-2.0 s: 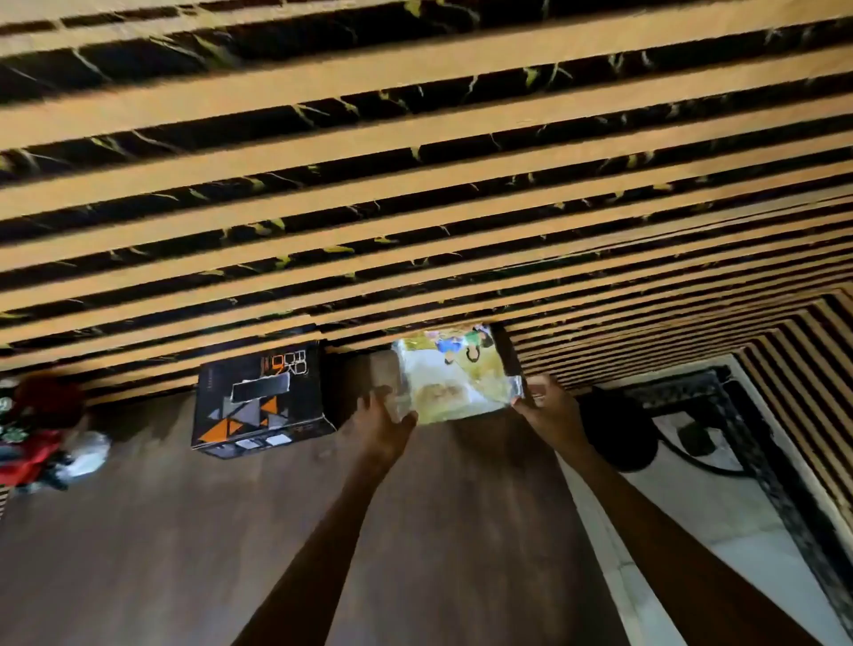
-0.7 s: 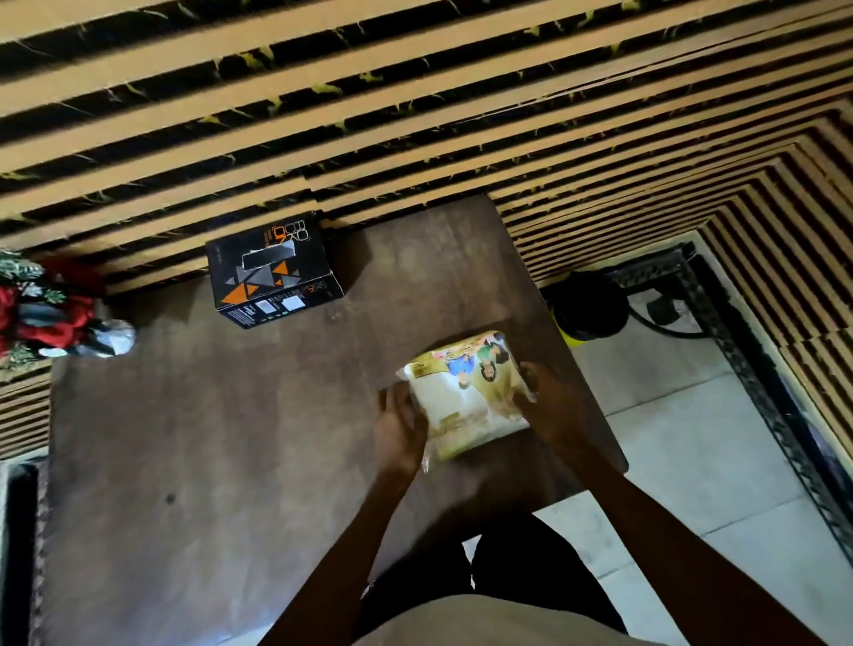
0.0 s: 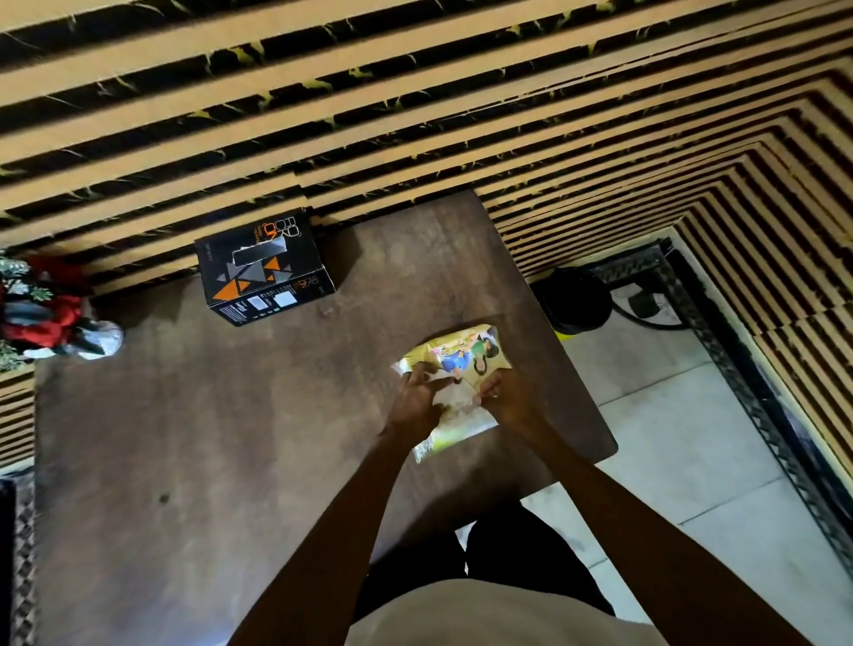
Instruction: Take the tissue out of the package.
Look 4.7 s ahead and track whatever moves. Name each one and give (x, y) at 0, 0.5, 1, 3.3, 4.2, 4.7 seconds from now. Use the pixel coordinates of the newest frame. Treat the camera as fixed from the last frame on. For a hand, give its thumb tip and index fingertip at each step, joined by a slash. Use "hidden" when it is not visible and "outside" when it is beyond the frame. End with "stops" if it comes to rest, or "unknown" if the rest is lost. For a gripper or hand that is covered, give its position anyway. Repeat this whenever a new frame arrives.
yellow and clear plastic tissue package: (454, 384) (454, 381) (469, 380) (467, 382) (435, 312) (458, 314)
stack of white tissues with orange border: hidden hidden hidden (463, 385) (519, 412) (501, 429)
left hand: (443, 407)/(453, 379) (454, 409)/(451, 376) (469, 438)/(475, 432) (417, 371)/(417, 380) (392, 334)/(385, 335) (406, 337)/(401, 329)
right hand: (473, 399)/(477, 398) (471, 402)/(469, 405) (517, 418)/(512, 424) (518, 390)/(503, 402) (538, 412)/(534, 390) (527, 395)/(546, 373)

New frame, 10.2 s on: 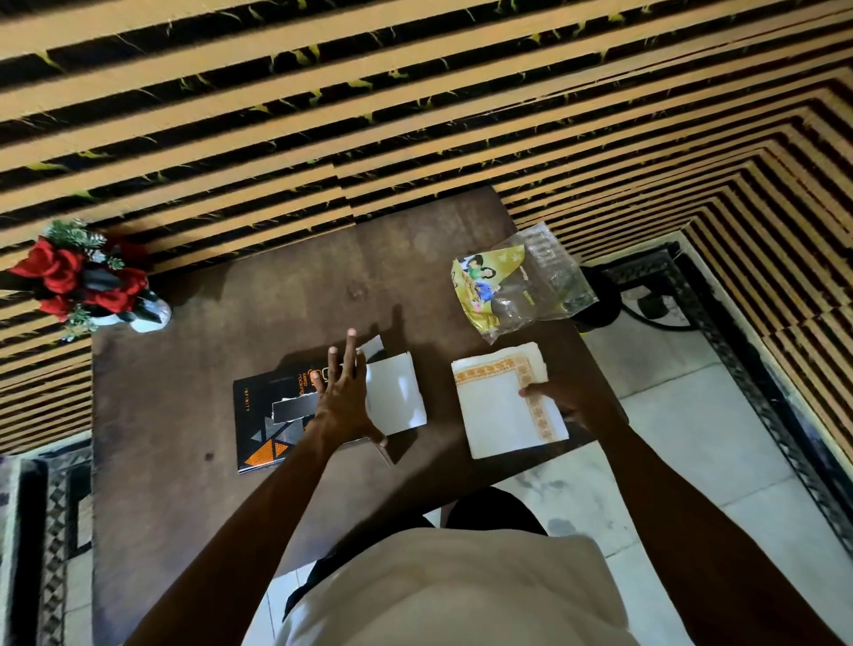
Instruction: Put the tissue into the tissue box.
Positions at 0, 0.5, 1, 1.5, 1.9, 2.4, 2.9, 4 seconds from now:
stack of white tissues with orange border: (508, 401) (457, 366) (418, 394) (404, 387) (405, 389) (399, 386) (401, 388) (392, 390)
left hand: (391, 445)/(361, 349) (391, 440)/(362, 348) (377, 435)/(357, 345) (367, 432)/(349, 344) (356, 440)/(348, 346) (358, 438)/(346, 347) (363, 383)/(361, 358) (340, 438)/(329, 347)
right hand: (520, 397)/(528, 390) (486, 368)/(481, 351) (451, 372)/(442, 364) (435, 358)/(423, 366) (434, 362)/(419, 369) (420, 370)/(409, 380) (409, 389)/(412, 379) (401, 394)/(412, 369)

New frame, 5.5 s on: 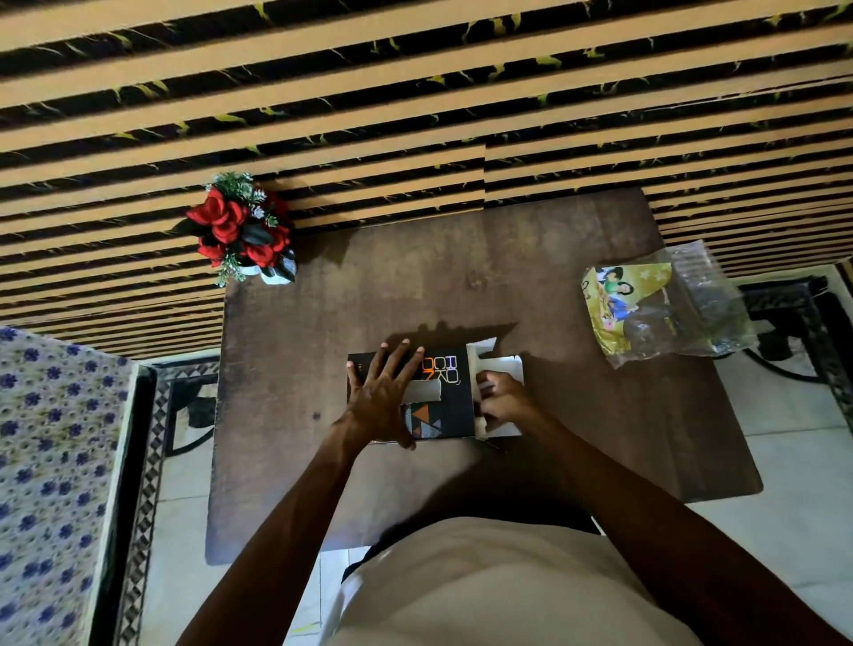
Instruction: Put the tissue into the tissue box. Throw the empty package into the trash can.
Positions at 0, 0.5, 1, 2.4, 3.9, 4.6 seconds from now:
black tissue box with orange triangles: (412, 393) (411, 394) (409, 393) (404, 385) (429, 308) (426, 238)
left hand: (415, 446)/(417, 348) (412, 445)/(416, 347) (407, 445)/(414, 347) (493, 434)/(480, 349) (392, 306)/(378, 281) (386, 225)/(377, 199)
right hand: (475, 412)/(468, 389) (459, 415)/(453, 397) (465, 406)/(471, 399) (508, 400)/(513, 389) (460, 317)/(479, 289) (451, 231)/(457, 214)

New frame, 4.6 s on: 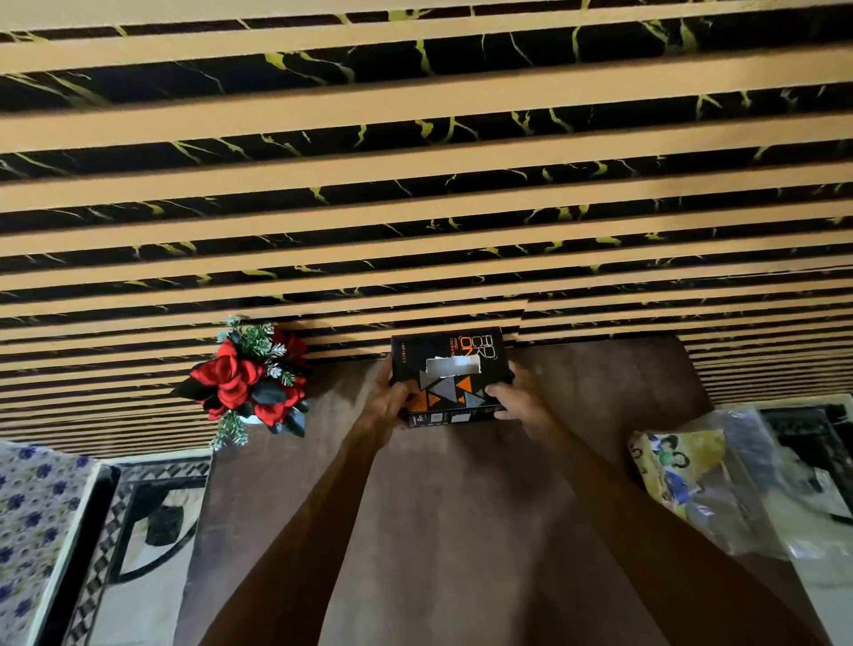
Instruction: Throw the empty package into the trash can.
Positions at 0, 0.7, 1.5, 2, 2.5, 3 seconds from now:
yellow and clear plastic tissue package: (713, 480) (707, 480) (788, 571) outside outside (702, 460)
black tissue box with orange triangles: (452, 376) (425, 371) (425, 371) (425, 371) hidden hidden
left hand: (418, 383)/(409, 350) (581, 524)/(590, 511) (851, 604)/(814, 547) outside outside (723, 454)/(710, 444)
right hand: (489, 389)/(494, 366) (670, 508)/(718, 486) outside outside outside (733, 456)/(725, 458)

